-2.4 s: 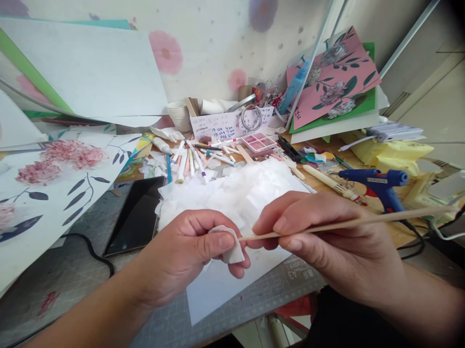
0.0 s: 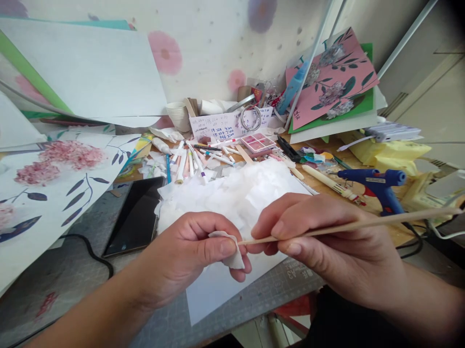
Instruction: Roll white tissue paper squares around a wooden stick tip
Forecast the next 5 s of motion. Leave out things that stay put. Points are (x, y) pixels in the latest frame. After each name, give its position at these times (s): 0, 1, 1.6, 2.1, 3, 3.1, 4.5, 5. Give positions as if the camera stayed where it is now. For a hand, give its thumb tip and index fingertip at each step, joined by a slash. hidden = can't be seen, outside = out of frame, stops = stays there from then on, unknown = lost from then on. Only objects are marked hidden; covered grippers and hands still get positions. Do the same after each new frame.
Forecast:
wooden stick: (349, 227) (350, 227) (339, 223) (346, 228) (329, 190) (331, 188) (317, 190) (328, 185)
white tissue square: (230, 249) (234, 250) (235, 252) (235, 240) (242, 219) (244, 216) (241, 208) (254, 209)
left hand: (243, 245)/(245, 255) (242, 245)/(244, 257) (247, 247)/(233, 245) (224, 226)/(211, 249) (226, 224)/(223, 237) (226, 222)/(222, 235) (226, 216)/(219, 229) (220, 208)/(217, 208)
right hand: (278, 254)/(276, 255) (276, 251)/(277, 255) (273, 250)/(277, 252) (271, 241)/(268, 244) (286, 209)/(288, 206) (289, 205)/(290, 203) (275, 207)/(275, 209) (284, 198)/(284, 200)

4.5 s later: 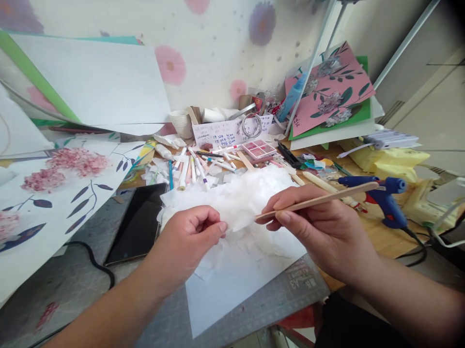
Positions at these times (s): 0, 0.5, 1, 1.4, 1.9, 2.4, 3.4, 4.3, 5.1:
wooden stick: (318, 200) (329, 195) (316, 216) (329, 221) (331, 225) (332, 226) (336, 228) (330, 233) (310, 219)
white tissue square: (243, 216) (256, 218) (228, 240) (226, 241) (228, 243) (229, 246) (229, 247) (230, 241) (235, 242)
left hand: (229, 224)/(222, 237) (222, 216)/(219, 214) (242, 237)/(234, 246) (236, 236)/(234, 248) (241, 239)/(239, 249) (241, 240)/(239, 252) (243, 244)/(241, 254) (245, 238)/(243, 243) (234, 244)/(230, 236)
right hand: (277, 216)/(278, 218) (286, 207)/(286, 209) (273, 235)/(271, 231) (276, 242)/(277, 240) (275, 247)/(280, 245) (279, 248)/(281, 246) (283, 248)/(280, 251) (272, 256)/(271, 260) (265, 240)/(262, 240)

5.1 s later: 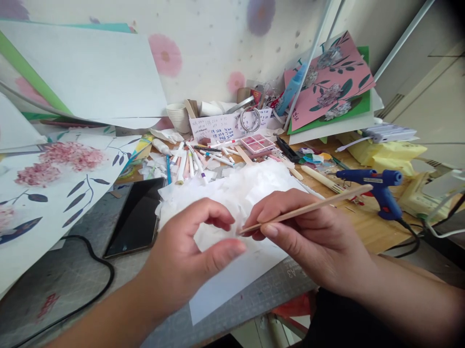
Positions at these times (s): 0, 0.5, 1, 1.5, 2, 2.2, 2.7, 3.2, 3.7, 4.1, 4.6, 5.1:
wooden stick: (307, 209) (305, 192) (307, 195) (305, 200) (305, 218) (309, 203) (311, 200) (308, 201) (319, 198) (304, 170) (310, 168) (317, 193)
white tissue square: (232, 232) (239, 211) (238, 215) (235, 221) (236, 232) (236, 221) (234, 220) (234, 222) (236, 204) (257, 186) hidden hidden
left hand: (232, 236)/(228, 228) (224, 214)/(220, 222) (228, 219)/(224, 228) (229, 227)/(220, 230) (235, 219)/(225, 228) (230, 215)/(220, 224) (225, 213)/(216, 224) (227, 215)/(218, 224) (217, 202)/(209, 213) (219, 202)/(213, 207) (188, 190)/(188, 193) (209, 218)/(222, 219)
right hand: (262, 230)/(259, 230) (272, 211)/(273, 211) (268, 212)/(271, 213) (262, 212)/(263, 215) (261, 231)/(258, 234) (266, 218)/(266, 220) (266, 214)/(268, 213) (264, 215)/(264, 214) (273, 208)/(271, 204) (274, 177)/(274, 181) (281, 176)/(279, 177) (288, 200)/(290, 204)

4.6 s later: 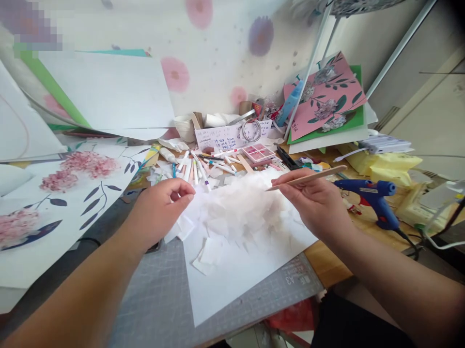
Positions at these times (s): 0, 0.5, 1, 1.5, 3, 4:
wooden stick: (305, 179) (311, 202) (271, 225) (242, 217) (298, 198) (295, 203)
layered white tissue square: (211, 252) (211, 252) (211, 252) (211, 252) (220, 234) (225, 232)
left hand: (193, 197)/(193, 201) (212, 224)/(224, 226) (188, 207)/(192, 213) (203, 211)/(204, 200) (230, 238)/(227, 242) (231, 232)/(228, 240)
right hand: (279, 186)/(277, 187) (285, 208)/(286, 212) (258, 225)/(260, 232) (238, 220)/(234, 224) (284, 207)/(277, 205) (262, 220)/(265, 219)

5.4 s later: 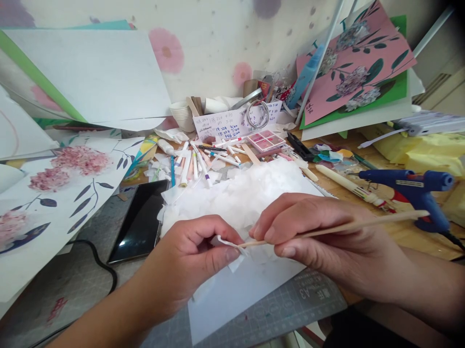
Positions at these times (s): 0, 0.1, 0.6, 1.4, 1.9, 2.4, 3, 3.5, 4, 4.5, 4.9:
wooden stick: (334, 229) (334, 230) (326, 220) (305, 210) (290, 210) (296, 210) (286, 209) (303, 200) (313, 199) (307, 219) (333, 203)
layered white tissue square: (232, 246) (232, 247) (237, 254) (239, 250) (238, 252) (240, 250) (240, 240) (255, 233) (259, 233) (237, 242) (240, 243)
left hand: (240, 249)/(236, 256) (239, 250)/(235, 257) (242, 253)/(232, 247) (234, 246)/(229, 259) (234, 242)/(231, 260) (234, 242)/(223, 253) (240, 247)/(234, 245) (223, 218)/(221, 232) (216, 212)/(214, 191) (242, 242)/(237, 245) (237, 241)/(234, 247)
right hand: (273, 252)/(271, 258) (273, 253)/(271, 260) (266, 248)/(268, 248) (259, 240)/(259, 244) (253, 244)/(258, 250) (258, 244)/(258, 250) (248, 239)/(257, 237) (267, 226)/(277, 226) (276, 231)/(286, 226) (264, 247)/(267, 249) (282, 231)/(286, 234)

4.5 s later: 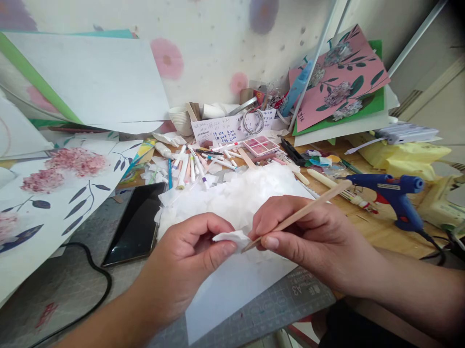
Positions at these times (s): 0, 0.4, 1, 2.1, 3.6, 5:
wooden stick: (296, 216) (317, 201) (323, 204) (332, 209) (311, 199) (293, 205)
layered white tissue square: (234, 240) (237, 241) (239, 249) (239, 254) (238, 235) (235, 247)
left hand: (239, 240)/(234, 244) (234, 239)/(231, 245) (237, 248)/(234, 251) (244, 245)/(236, 251) (232, 223)/(245, 235) (233, 233)/(235, 251)
right hand: (259, 241)/(262, 244) (275, 226)/(278, 229) (277, 230)/(279, 232) (271, 240)/(281, 243) (271, 223)/(269, 224) (268, 227)/(265, 228)

